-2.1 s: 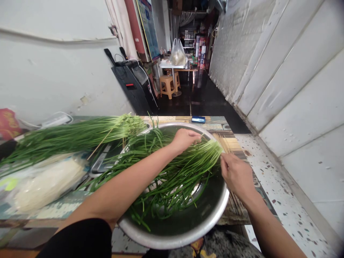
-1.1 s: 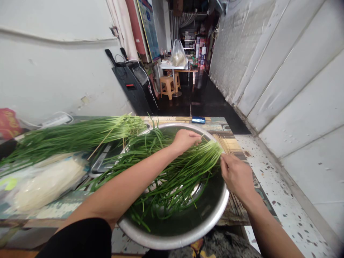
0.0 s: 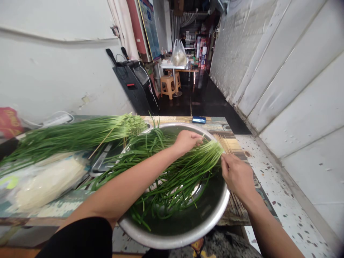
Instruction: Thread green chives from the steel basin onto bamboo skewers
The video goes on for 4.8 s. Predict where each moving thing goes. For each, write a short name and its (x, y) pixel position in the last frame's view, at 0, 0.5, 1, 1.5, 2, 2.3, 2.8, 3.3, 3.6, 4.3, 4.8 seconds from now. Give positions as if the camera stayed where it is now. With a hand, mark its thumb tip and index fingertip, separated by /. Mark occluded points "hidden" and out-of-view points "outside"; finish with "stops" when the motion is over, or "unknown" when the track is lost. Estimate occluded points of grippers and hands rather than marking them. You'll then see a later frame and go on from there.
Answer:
single green chive: hidden (190, 140) (198, 136) (200, 138) (200, 138) (200, 138) (201, 138) hidden hidden hidden hidden
single green chive: hidden hidden hidden hidden hidden hidden hidden hidden hidden (194, 147) (198, 137)
left hand: (201, 139)/(204, 139) (191, 141)/(193, 141) (198, 138)/(201, 135) (199, 139)/(203, 137) (198, 140)/(202, 136) (198, 140)/(202, 137) (200, 141)/(202, 137) (189, 138)/(192, 137) (189, 143)/(191, 144) (192, 148)/(195, 149) (196, 137)/(199, 135)

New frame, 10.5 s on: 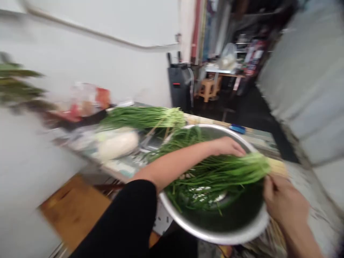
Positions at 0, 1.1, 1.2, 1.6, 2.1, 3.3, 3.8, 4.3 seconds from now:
left hand: (246, 157)/(248, 157) (243, 149)/(246, 147) (244, 149)/(246, 147) stops
right hand: (267, 178)/(265, 177) (268, 179)/(262, 182) (268, 179)/(262, 182) (268, 179)/(261, 179) (268, 179)/(261, 179) (268, 179)/(263, 182) stops

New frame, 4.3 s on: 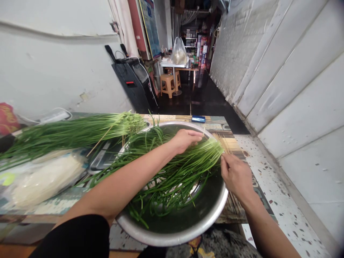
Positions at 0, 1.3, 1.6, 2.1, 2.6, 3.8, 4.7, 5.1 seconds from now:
bamboo skewer of green chives: (202, 157) (202, 157) (202, 157) (202, 156) (202, 159) (199, 163) (211, 163) (193, 131)
single green chive: (202, 135) (202, 135) (202, 135) (203, 135) (207, 140) hidden hidden hidden
left hand: (203, 139)/(204, 136) (202, 137)/(202, 135) (202, 137)/(203, 135) (203, 138)/(203, 135) (204, 143)/(209, 142) (213, 149)/(198, 153) (201, 153)/(203, 152) (192, 166)/(193, 153)
right hand: (222, 158)/(220, 161) (222, 158)/(220, 162) (223, 158)/(220, 160) (222, 158)/(220, 161) (223, 158)/(220, 160) (225, 165)/(218, 166) (241, 170)/(233, 169) (232, 118)/(217, 121)

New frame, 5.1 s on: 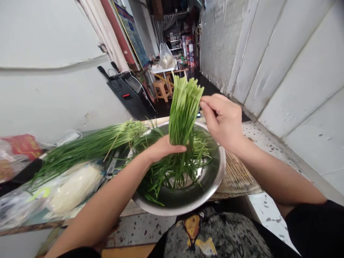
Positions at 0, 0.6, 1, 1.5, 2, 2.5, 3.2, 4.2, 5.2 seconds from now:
bamboo skewer of green chives: (183, 120) (197, 157) (196, 154) (197, 154) (198, 152) stops
right hand: (205, 102)/(198, 108) (219, 148)/(221, 155) (217, 145)/(219, 150) (217, 146)/(220, 153) (216, 146)/(219, 152) (216, 146)/(218, 151) stops

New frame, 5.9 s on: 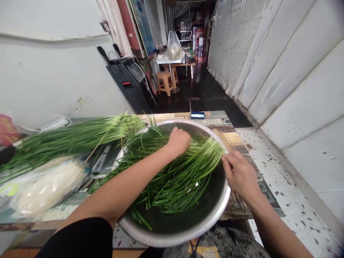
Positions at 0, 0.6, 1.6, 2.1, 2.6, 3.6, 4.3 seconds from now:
single green chive: hidden hidden hidden hidden hidden (199, 132) (205, 139)
left hand: (187, 141)/(185, 144) (198, 136)/(198, 135) (199, 136)/(198, 135) (200, 138)/(201, 137) (189, 139)/(188, 139) (197, 135)/(198, 134) (202, 142)/(203, 139)

